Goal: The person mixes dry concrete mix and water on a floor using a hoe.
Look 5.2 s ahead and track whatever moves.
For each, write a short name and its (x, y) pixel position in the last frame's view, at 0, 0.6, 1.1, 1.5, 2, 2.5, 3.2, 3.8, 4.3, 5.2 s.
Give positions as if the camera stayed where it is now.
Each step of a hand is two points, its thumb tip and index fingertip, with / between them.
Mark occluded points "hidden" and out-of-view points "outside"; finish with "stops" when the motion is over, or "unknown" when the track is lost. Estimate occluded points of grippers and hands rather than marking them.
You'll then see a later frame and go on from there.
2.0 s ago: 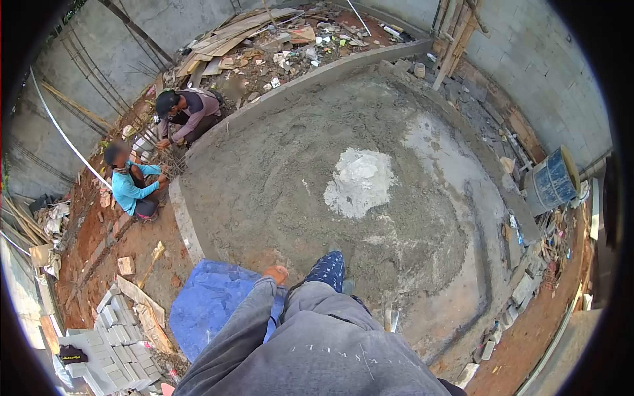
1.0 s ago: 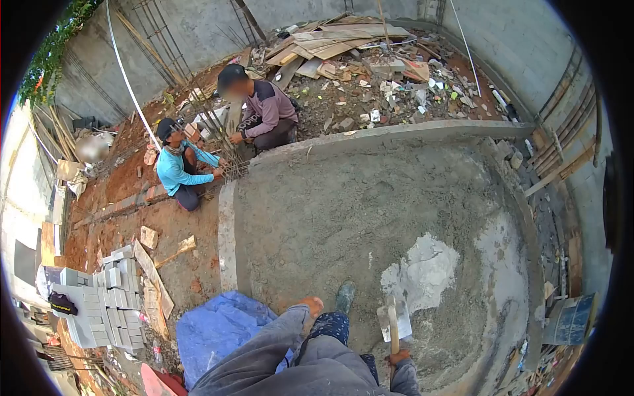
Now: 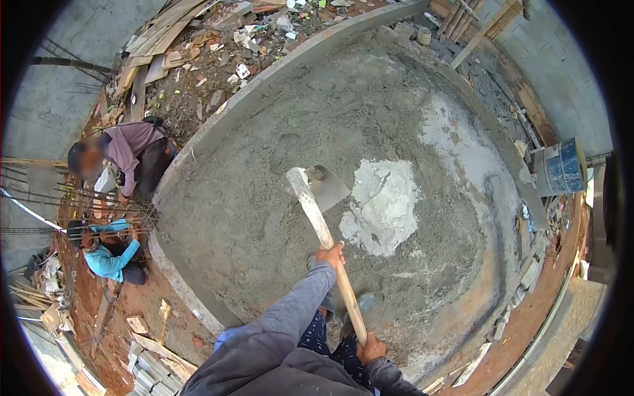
wooden-handled hoe: (326, 238) (324, 168) (338, 220) (337, 229) (340, 232) (375, 240) (427, 250) (365, 182) (351, 225) (424, 267)
left hand: (342, 242)/(336, 247) (340, 190)/(332, 188) (342, 235)/(336, 235) (344, 248)/(335, 245) (346, 245)/(339, 243) (372, 232)/(370, 235) (434, 250)/(432, 253) (385, 192)/(379, 193) (351, 246)/(344, 242) (427, 264)/(425, 267)
right hand: (358, 343)/(367, 334) (333, 257)/(341, 246) (342, 283)/(348, 279) (341, 292)/(345, 288) (346, 282)/(347, 279) (399, 280)/(399, 279) (464, 308)/(464, 299) (383, 275)/(385, 262) (349, 285)/(354, 282) (456, 332)/(458, 326)

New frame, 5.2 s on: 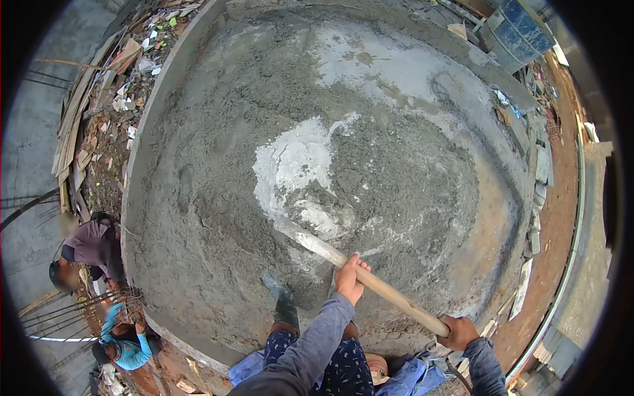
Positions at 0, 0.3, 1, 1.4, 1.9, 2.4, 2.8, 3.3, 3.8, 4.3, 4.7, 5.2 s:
wooden-handled hoe: (345, 263) (273, 245) (177, 186) (242, 255) (277, 269) (357, 272) (229, 250) (166, 67) (244, 137) (276, 155) (325, 204) (245, 76)
left hand: (353, 254)/(352, 259) (298, 240)/(294, 247) (195, 208)/(188, 206) (257, 279)/(252, 277) (295, 270)/(294, 272) (369, 263)/(366, 267) (259, 247)/(254, 255) (193, 70)/(186, 74) (248, 162)/(242, 160) (286, 150)/(283, 153) (341, 208)/(335, 211) (266, 81)/(259, 80)
right hand: (435, 340)/(438, 327) (378, 319)/(379, 308) (215, 266)/(219, 254) (252, 320)/(259, 314) (300, 328)/(307, 324) (442, 334)/(443, 323) (336, 341)/(337, 327) (229, 210)/(236, 198) (220, 194)/(231, 193) (269, 229)/(279, 230) (353, 325)/(361, 317) (263, 207)/(272, 191)

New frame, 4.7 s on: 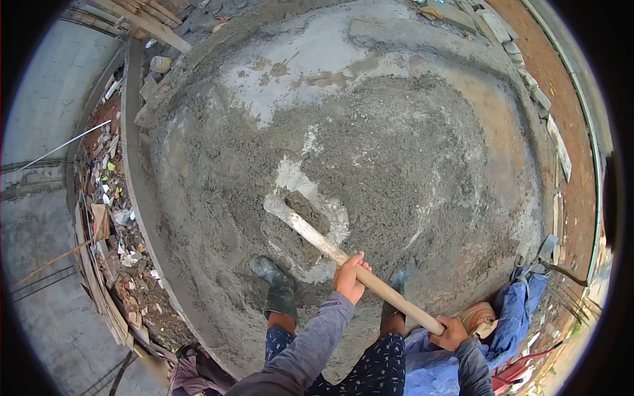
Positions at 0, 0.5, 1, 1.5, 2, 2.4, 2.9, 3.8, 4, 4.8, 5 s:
wooden-handled hoe: (342, 259) (192, 212) (212, 165) (254, 214) (327, 253) (336, 244) (233, 153) (361, 228) (403, 238) (415, 269) (437, 273)
left hand: (357, 253)/(355, 258) (209, 207)/(204, 209) (227, 191)/(217, 188) (281, 252)/(263, 244) (335, 239)/(330, 243) (370, 257)/(366, 260) (250, 172)/(244, 173) (356, 208)/(355, 216) (411, 230)/(408, 236) (398, 246)/(396, 249) (413, 245)/(411, 248)
right hand: (428, 338)/(431, 325) (295, 296)/(293, 279) (223, 216)/(230, 207) (274, 282)/(281, 274) (384, 345)/(386, 339) (408, 351)/(412, 338) (246, 211)/(253, 203) (418, 311)/(421, 300) (459, 322)/(463, 314) (452, 330)/(456, 323) (473, 330)/(476, 322)

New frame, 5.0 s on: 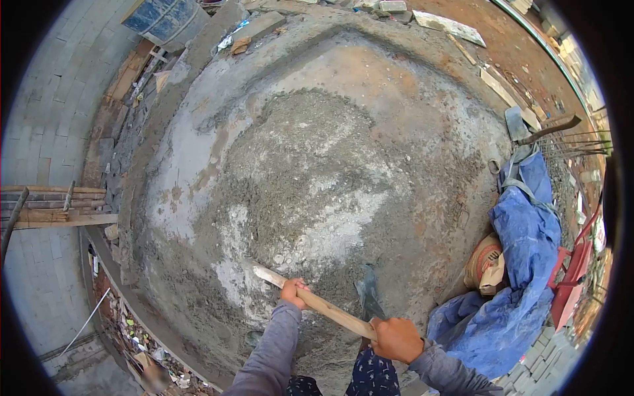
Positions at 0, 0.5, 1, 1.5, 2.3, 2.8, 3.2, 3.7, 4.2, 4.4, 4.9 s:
wooden-handled hoe: (310, 300) (295, 269) (210, 344) (173, 341) (240, 352) (279, 322) (180, 340) (151, 277) (198, 279) (218, 299) (262, 302)
left hand: (300, 278)/(297, 282) (297, 255)/(295, 261) (217, 341)/(216, 343) (180, 340)/(180, 342) (245, 333)/(246, 335) (272, 306)/(275, 312) (181, 332)/(181, 335) (167, 284)/(166, 285) (223, 295)/(219, 295) (246, 310)/(247, 310) (255, 274)/(256, 283)
right hand: (376, 343)/(380, 330) (406, 300)/(405, 291) (287, 393)/(288, 380) (224, 375)/(223, 365) (258, 392)/(268, 382) (381, 355)/(378, 339) (264, 374)/(256, 360) (185, 314)/(185, 305) (224, 321)/(228, 311) (244, 340)/(250, 330) (334, 355)/(337, 337)

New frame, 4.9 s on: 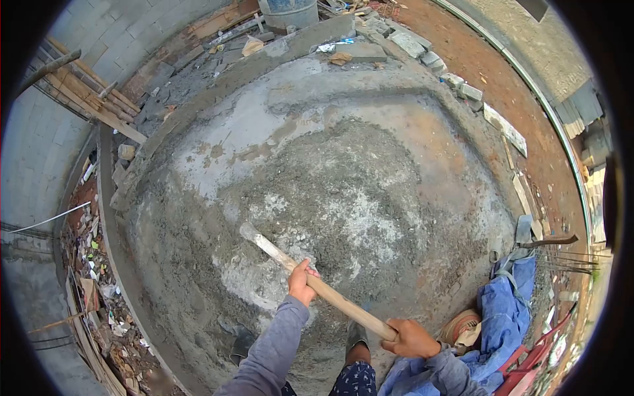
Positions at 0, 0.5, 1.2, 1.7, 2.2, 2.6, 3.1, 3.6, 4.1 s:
wooden-handled hoe: (317, 284) (229, 282) (178, 281) (203, 280) (231, 297) (302, 291) (220, 292) (155, 275) (217, 308)
left hand: (307, 259)/(305, 267) (241, 272)/(238, 279) (184, 278)/(183, 278) (217, 294)/(212, 292) (246, 297)/(247, 299) (285, 267)/(285, 274) (230, 284)/(229, 289) (165, 279)/(162, 279) (234, 322)/(228, 322)
right hand: (383, 343)/(385, 330) (320, 352)/(320, 338) (205, 337)/(209, 326) (216, 325)/(221, 318) (249, 337)/(258, 332) (374, 342)/(375, 328) (303, 360)/(304, 344) (195, 335)/(197, 322) (243, 359)/(248, 352)

